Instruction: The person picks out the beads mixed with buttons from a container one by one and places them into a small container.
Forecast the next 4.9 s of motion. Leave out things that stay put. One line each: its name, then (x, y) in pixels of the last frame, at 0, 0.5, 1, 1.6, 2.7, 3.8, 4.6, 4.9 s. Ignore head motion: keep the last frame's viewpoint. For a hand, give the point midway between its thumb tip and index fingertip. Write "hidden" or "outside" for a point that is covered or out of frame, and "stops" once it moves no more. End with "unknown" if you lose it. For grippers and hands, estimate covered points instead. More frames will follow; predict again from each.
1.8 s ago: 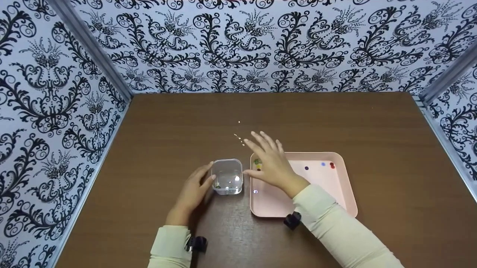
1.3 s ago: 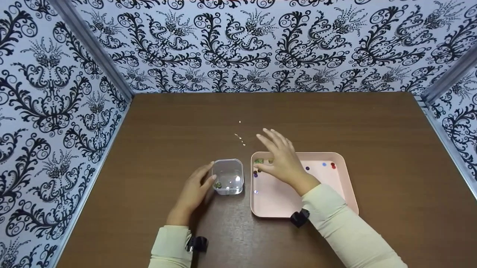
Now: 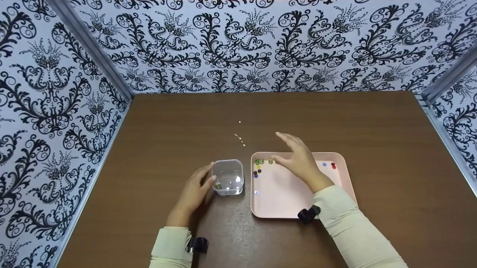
right hand: (276, 147) (280, 149) (286, 150) (288, 153) (286, 159) (284, 163) stops

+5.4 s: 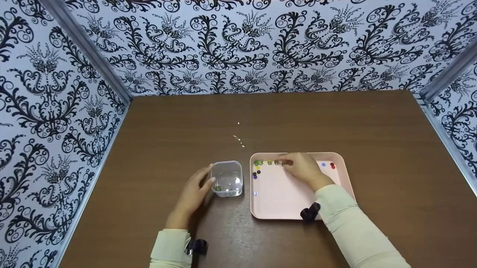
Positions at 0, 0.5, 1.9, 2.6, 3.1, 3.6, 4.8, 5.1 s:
clear glass bead with greenish tint: (282, 162) (283, 163) (281, 163) (280, 161) (279, 159) (276, 157) (263, 156) (258, 156)
right hand: (283, 164) (284, 165) (281, 165) (280, 163) (278, 161) (276, 160) (263, 157) (259, 158)

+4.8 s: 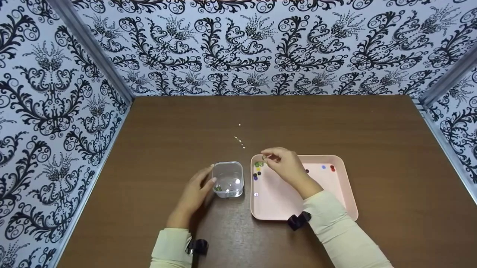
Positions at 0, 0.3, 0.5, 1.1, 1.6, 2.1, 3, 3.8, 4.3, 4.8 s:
clear glass bead with greenish tint: (264, 157) (259, 157) (256, 158) (247, 161) (242, 163) (237, 165) (232, 170) (228, 173) (228, 179) (228, 185)
right hand: (265, 158) (260, 159) (258, 160) (248, 163) (243, 166) (239, 167) (234, 172) (230, 175) (227, 175) (226, 171)

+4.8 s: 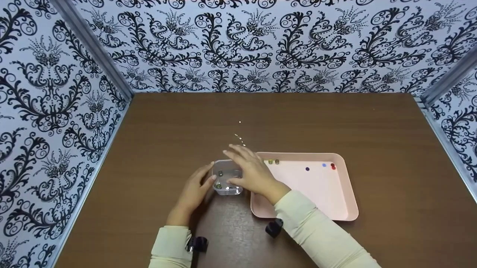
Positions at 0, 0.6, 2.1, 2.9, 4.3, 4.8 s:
right hand: (226, 168) (234, 164) (258, 150) (266, 149) (276, 152) (278, 156)

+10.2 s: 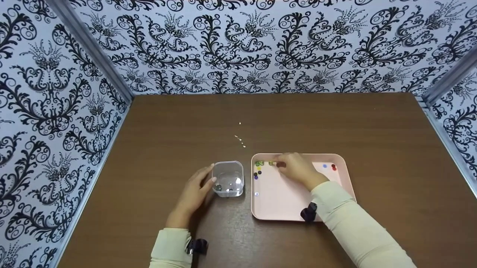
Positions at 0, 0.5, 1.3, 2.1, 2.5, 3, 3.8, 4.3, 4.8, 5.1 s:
right hand: (277, 166) (278, 167) (277, 166) (277, 166) (276, 165) (276, 162) (277, 158) stops

